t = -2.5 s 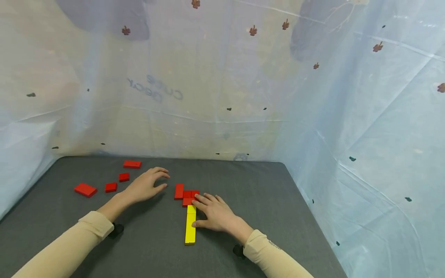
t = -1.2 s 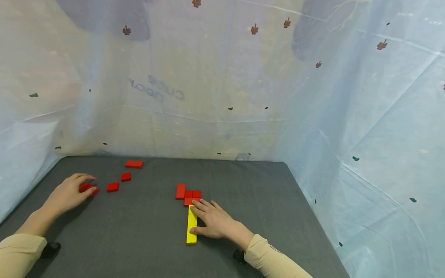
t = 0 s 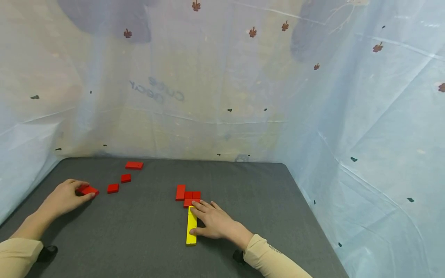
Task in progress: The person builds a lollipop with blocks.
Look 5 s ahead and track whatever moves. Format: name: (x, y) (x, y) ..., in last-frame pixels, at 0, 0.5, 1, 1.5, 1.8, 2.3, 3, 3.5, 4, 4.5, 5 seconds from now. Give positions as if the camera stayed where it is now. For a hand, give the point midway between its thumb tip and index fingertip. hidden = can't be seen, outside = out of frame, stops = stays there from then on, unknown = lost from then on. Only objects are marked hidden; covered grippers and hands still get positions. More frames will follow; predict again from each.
red rectangular block: (88, 191) (101, 182) (126, 176) (150, 173) (164, 173) (185, 178) (201, 185) (206, 190) stops
left hand: (87, 190) (99, 182) (124, 177) (149, 173) (163, 174) (184, 179) (200, 187) (205, 191) stops

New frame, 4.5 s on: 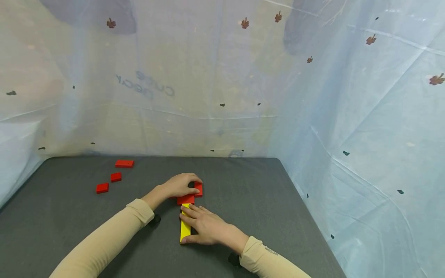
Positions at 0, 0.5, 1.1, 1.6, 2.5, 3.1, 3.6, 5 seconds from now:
small red square block: (116, 177) (116, 177) (116, 177) (116, 177) (116, 177) (116, 176) (117, 176) (170, 170)
left hand: (197, 189) (197, 188) (174, 173) (141, 169) (112, 177) (112, 178) (114, 176) (171, 172)

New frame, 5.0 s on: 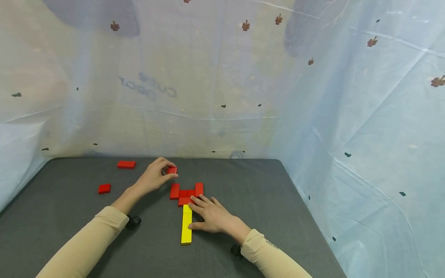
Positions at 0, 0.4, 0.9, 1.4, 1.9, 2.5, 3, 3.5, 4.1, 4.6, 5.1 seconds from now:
small red square block: (172, 171) (184, 175) (187, 181) (186, 184) (185, 185) stops
left hand: (173, 173) (185, 178) (188, 184) (187, 183) unknown

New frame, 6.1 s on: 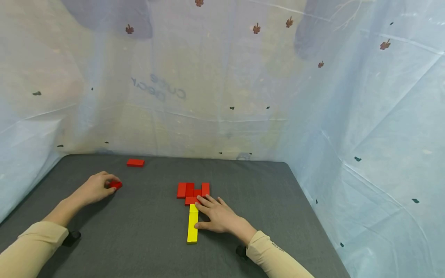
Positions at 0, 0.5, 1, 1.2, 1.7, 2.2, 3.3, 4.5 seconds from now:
small red square block: (116, 185) (136, 178) (165, 173) (174, 173) (191, 177) (196, 182) (198, 187) (198, 186)
left hand: (114, 187) (133, 180) (162, 176) (171, 176) (188, 179) (194, 185) (197, 189) (169, 168)

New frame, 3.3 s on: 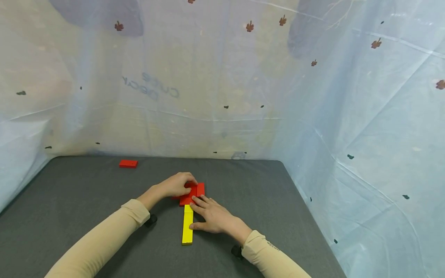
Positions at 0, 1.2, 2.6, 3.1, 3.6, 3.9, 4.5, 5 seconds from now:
red rectangular block: (128, 164) (128, 164) (129, 163) (130, 164) (140, 165) (151, 166) (175, 170) (186, 175)
left hand: (191, 189) (163, 169) (126, 163) (127, 165) (138, 167) (149, 168) (173, 173) (184, 178)

